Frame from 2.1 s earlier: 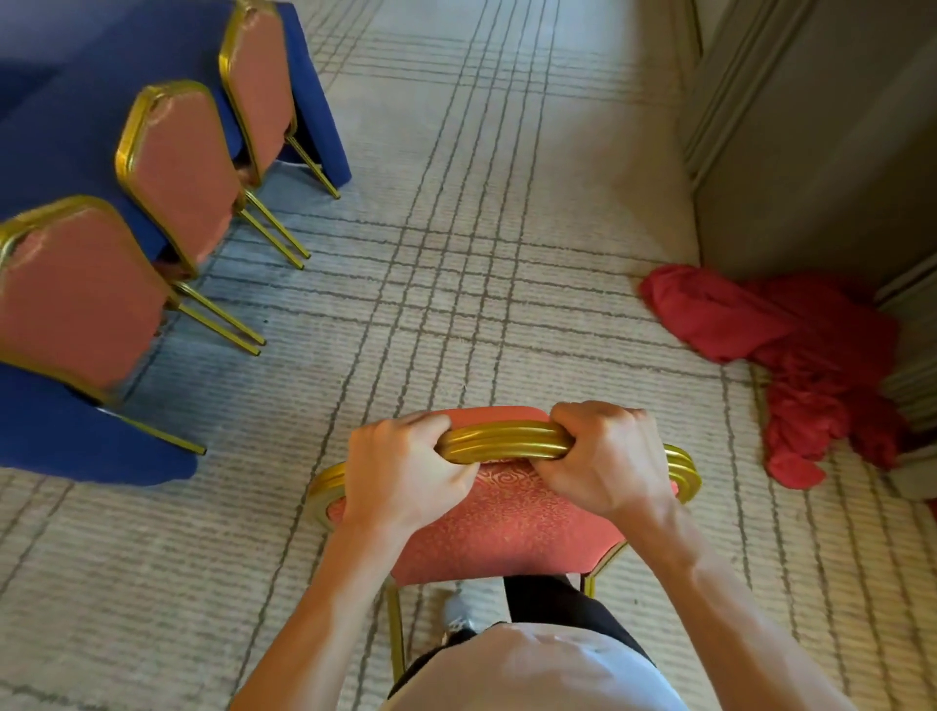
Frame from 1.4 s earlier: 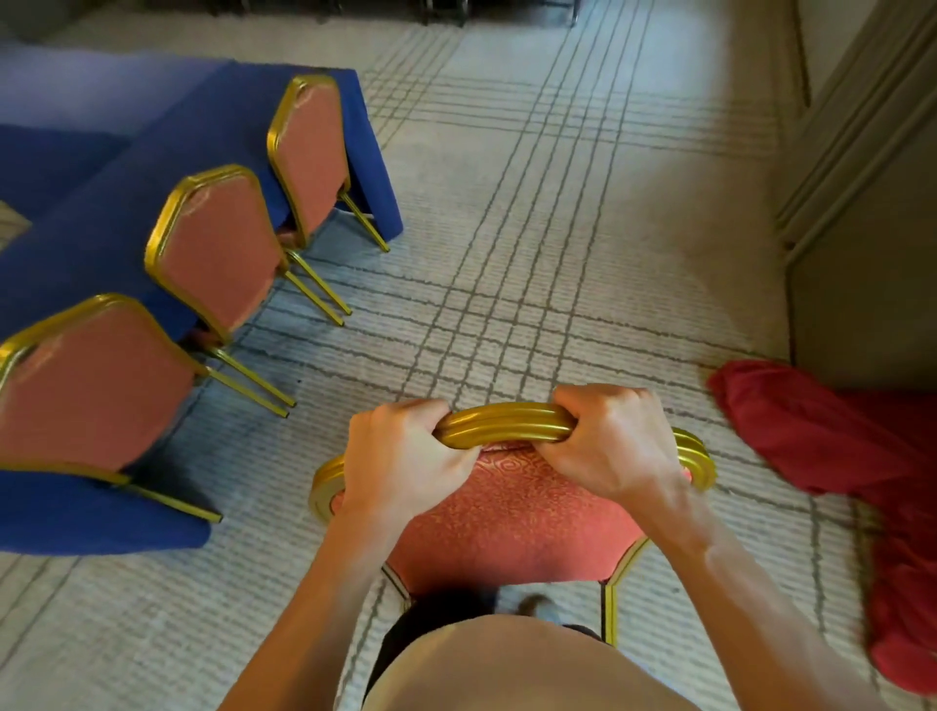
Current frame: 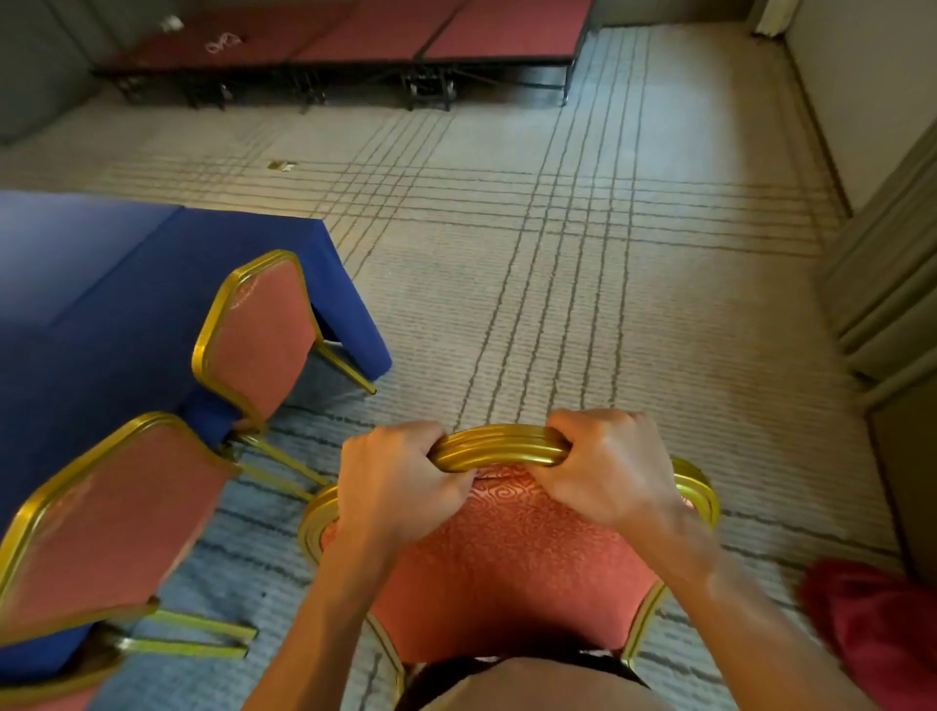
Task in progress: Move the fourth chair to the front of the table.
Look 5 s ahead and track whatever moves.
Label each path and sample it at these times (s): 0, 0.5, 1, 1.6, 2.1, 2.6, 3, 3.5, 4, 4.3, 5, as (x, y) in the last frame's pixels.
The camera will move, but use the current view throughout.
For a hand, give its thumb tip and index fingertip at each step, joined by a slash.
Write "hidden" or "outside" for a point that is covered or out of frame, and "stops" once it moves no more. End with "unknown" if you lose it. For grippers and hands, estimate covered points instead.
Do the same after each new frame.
orange banquet chair with gold frame: (508, 554) (487, 348) (465, 212) (480, 135) (445, 103) (407, 64) (397, 41) (360, 35) (303, 28) (278, 23) (215, 27)
left hand: (466, 462)/(426, 474) (452, 304)/(422, 306) (446, 176)/(420, 185) (455, 102)/(445, 118) (420, 83)/(409, 89) (387, 53)/(376, 53) (374, 30)/(366, 29) (335, 33)/(329, 32) (282, 24)/(275, 24) (257, 24)/(250, 20) (190, 31)/(189, 29)
right hand: (532, 449)/(565, 455) (499, 281)/(524, 288) (483, 166)/(502, 163) (487, 111)/(501, 103) (450, 87)/(461, 75) (412, 47)/(420, 36) (394, 29)/(404, 20) (348, 23)/(356, 14) (295, 12)/(305, 11) (267, 10)/(275, 7) (194, 20)/(201, 19)

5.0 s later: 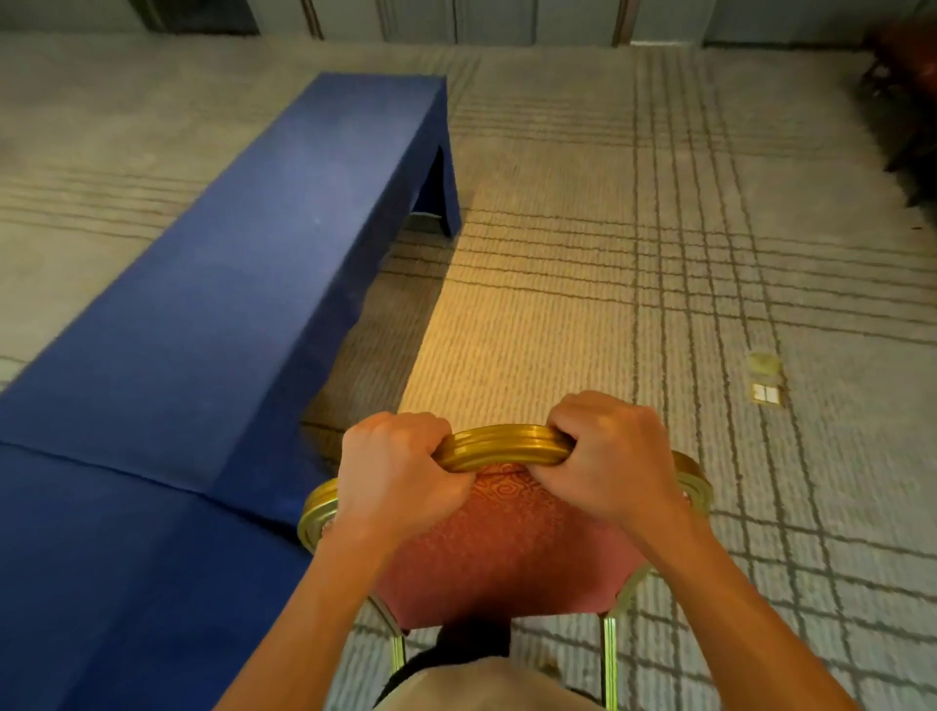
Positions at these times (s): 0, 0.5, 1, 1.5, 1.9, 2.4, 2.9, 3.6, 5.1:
orange banquet chair with gold frame: (507, 542) (418, 345) (387, 240) (360, 182) (325, 198) (258, 200) (240, 230) (286, 232) (410, 280)
left hand: (458, 454)/(423, 471) (385, 305)/(358, 310) (349, 238)/(332, 234) (319, 216)/(311, 215) (292, 243)/(280, 242) (235, 243)/(226, 245) (226, 271)/(216, 268) (260, 268)/(257, 274) (424, 329)/(408, 323)
right hand: (530, 441)/(565, 450) (435, 281)/(461, 286) (389, 208)/(401, 207) (350, 192)/(356, 181) (309, 209)/(317, 197) (244, 198)/(260, 191) (236, 237)/(248, 231) (277, 242)/(284, 245) (441, 287)/(433, 284)

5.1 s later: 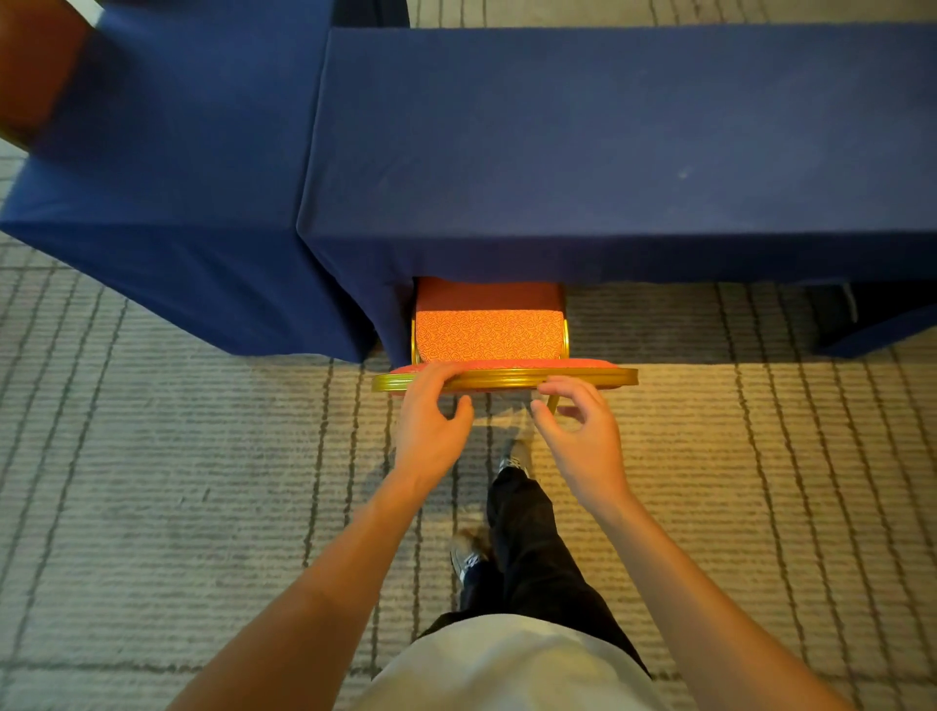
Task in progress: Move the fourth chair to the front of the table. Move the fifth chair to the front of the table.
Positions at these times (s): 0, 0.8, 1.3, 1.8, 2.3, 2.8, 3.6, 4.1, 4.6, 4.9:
orange banquet chair with gold frame: (495, 359) (498, 367) (495, 341) (494, 314) (491, 305) (505, 280) (514, 271) (514, 271) hidden hidden
left hand: (466, 398)/(467, 373) (475, 356)/(475, 352) (472, 292)/(470, 287) (470, 222)/(470, 215) (466, 206)/(465, 219) (397, 198)/(415, 210) outside outside outside outside
right hand: (533, 402)/(536, 389) (534, 351)/(528, 350) (529, 286)/(524, 290) (523, 220)/(519, 227) (524, 207)/(520, 218) (481, 198)/(455, 221) (0, 194)/outside outside outside outside

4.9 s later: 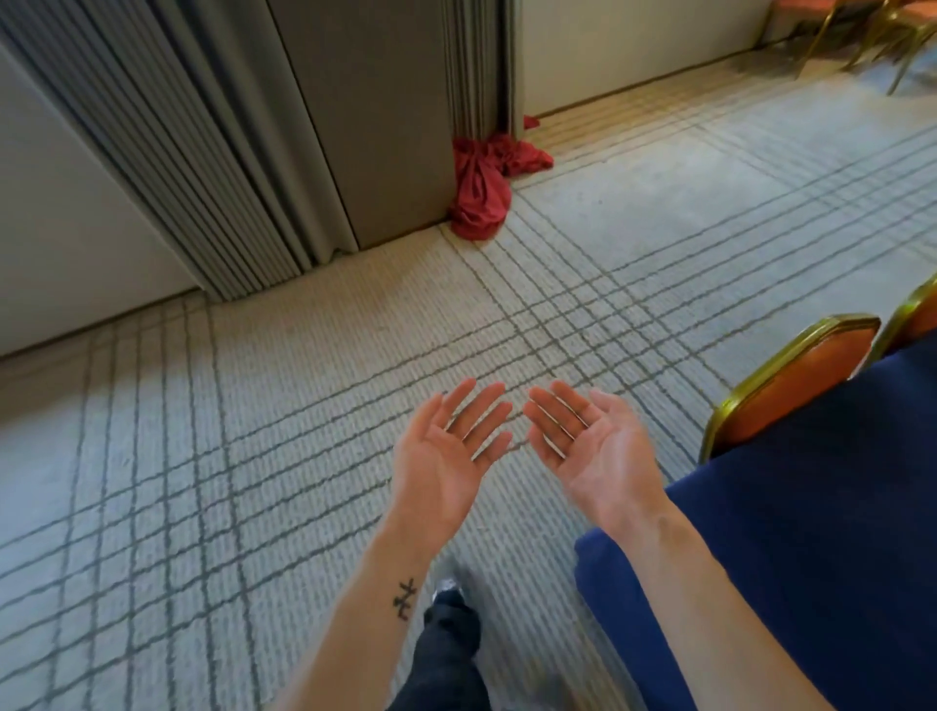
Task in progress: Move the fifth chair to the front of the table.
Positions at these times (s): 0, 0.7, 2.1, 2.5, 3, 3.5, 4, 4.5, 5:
left hand: (445, 397)/(477, 389) (468, 172)/(493, 184) (698, 3)/(712, 16) outside/(762, 5) outside outside outside outside outside
right hand: (588, 392)/(552, 390) (549, 182)/(528, 188) (755, 13)/(738, 22) (806, 0)/(789, 8) outside outside outside outside outside

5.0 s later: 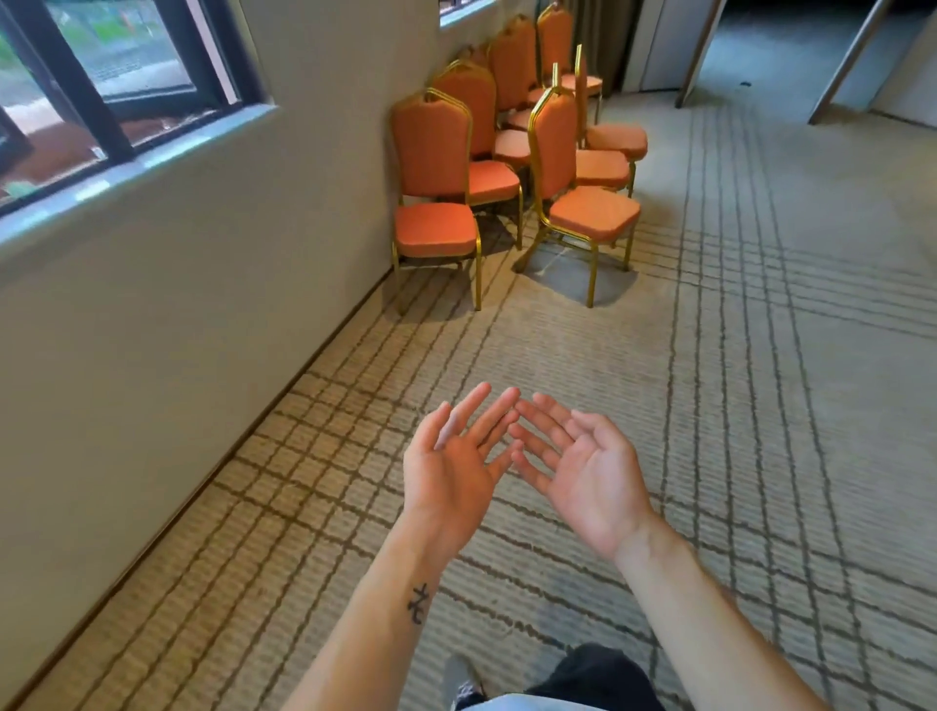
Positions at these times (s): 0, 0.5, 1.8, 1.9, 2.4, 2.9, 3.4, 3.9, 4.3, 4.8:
left hand: (454, 404)/(486, 394) (424, 281)/(446, 285) (401, 119)/(418, 127) (403, 122)/(419, 130) (392, 78)/(399, 84) (373, 80)/(385, 87) (399, 80)/(411, 86) (408, 72)/(418, 81) (408, 67)/(417, 75) (410, 75)/(419, 82)
right hand: (569, 411)/(533, 401) (510, 272)/(486, 270) (450, 116)/(440, 120) (448, 115)/(439, 120) (427, 94)/(417, 98) (408, 80)/(401, 85) (430, 73)/(424, 75) (440, 75)/(435, 76) (436, 73)/(432, 76) (433, 88)/(430, 93)

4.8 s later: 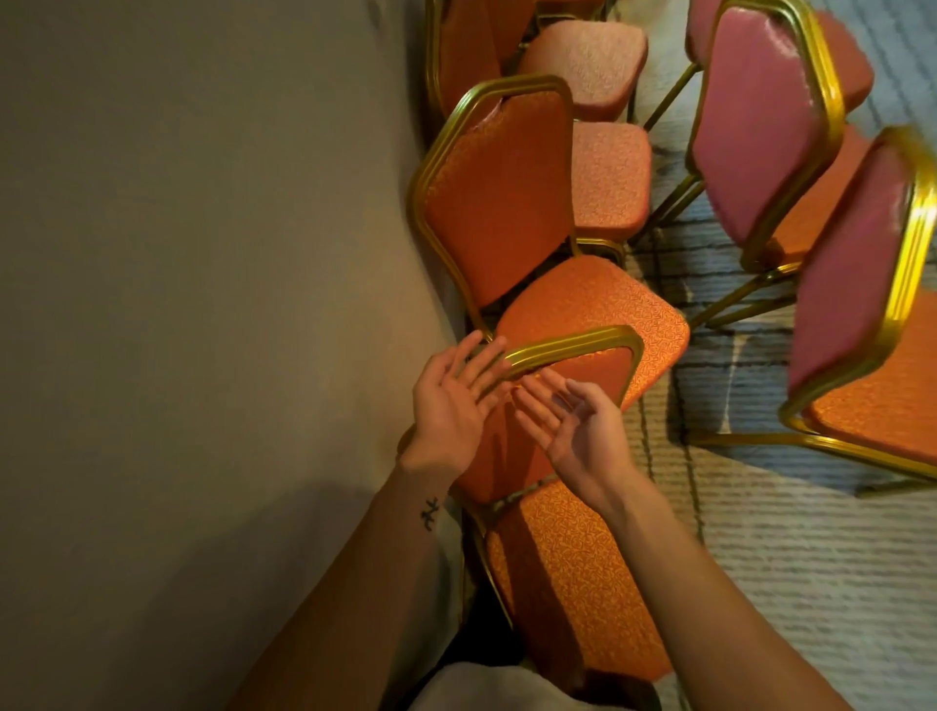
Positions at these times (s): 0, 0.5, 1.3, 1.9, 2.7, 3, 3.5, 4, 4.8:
orange banquet chair with gold frame: (527, 476) (527, 476) (527, 476) (592, 599) (635, 708) outside (647, 701) (700, 685) (750, 678)
left hand: (452, 354)/(480, 342) (435, 331)/(476, 328) (577, 393)/(597, 399) outside outside outside outside outside outside
right hand: (563, 384)/(538, 375) (547, 370)/(529, 366) (645, 486)/(595, 461) outside outside outside outside outside outside

